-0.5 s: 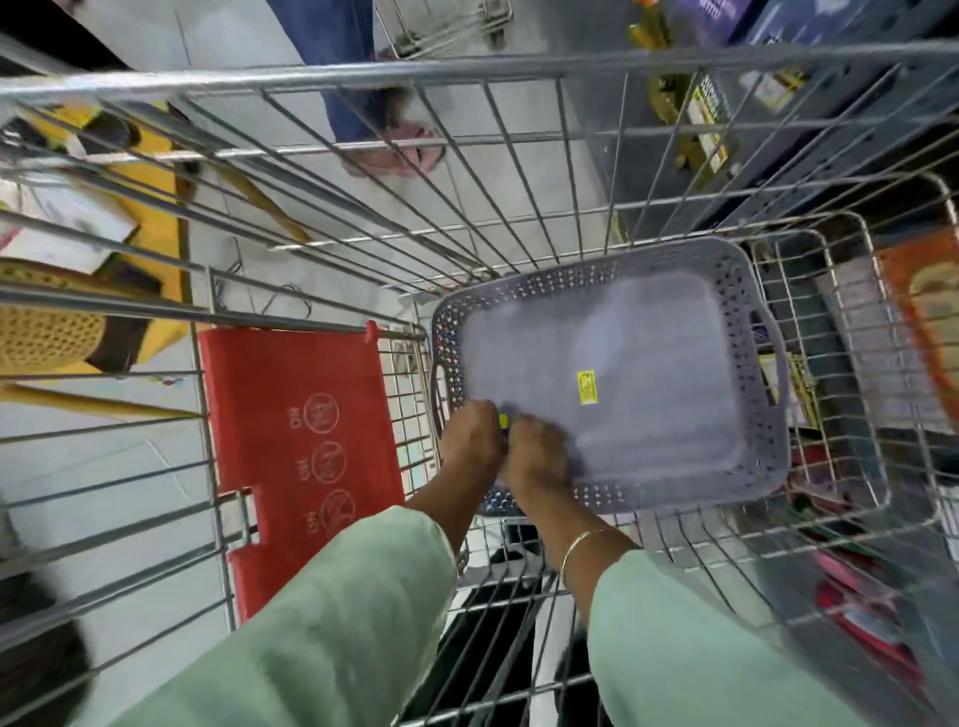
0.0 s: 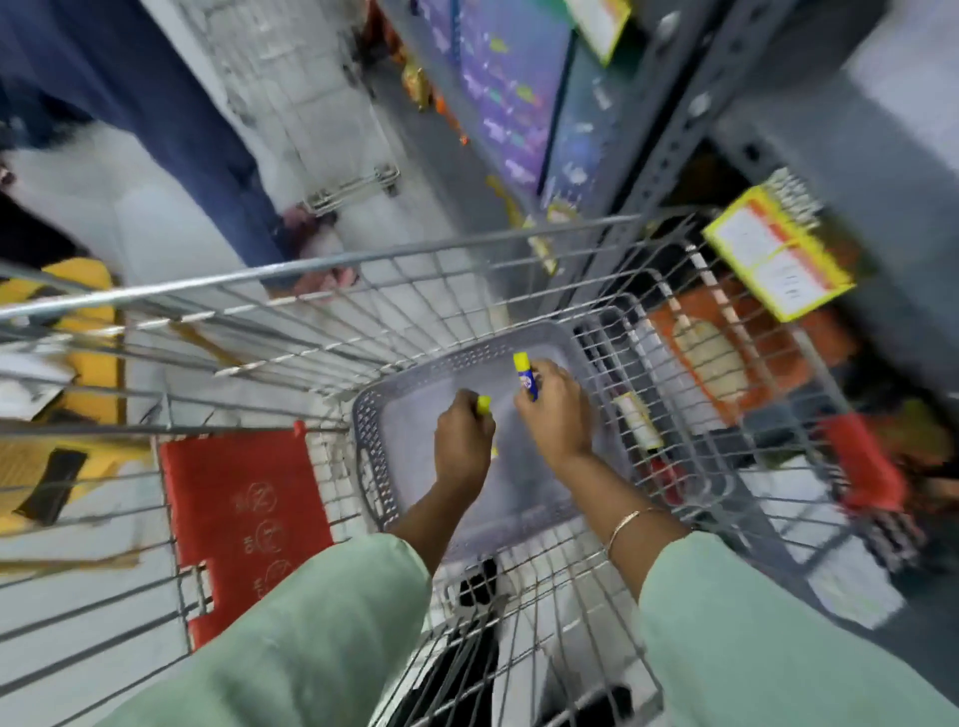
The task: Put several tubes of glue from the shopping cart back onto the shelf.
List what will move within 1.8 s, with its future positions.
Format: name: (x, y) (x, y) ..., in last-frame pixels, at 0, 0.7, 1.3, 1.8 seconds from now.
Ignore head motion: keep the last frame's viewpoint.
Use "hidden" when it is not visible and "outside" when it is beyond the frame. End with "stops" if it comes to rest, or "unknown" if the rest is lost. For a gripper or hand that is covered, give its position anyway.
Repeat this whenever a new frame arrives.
blue glue stick with yellow cap: (482, 409) hidden hidden outside

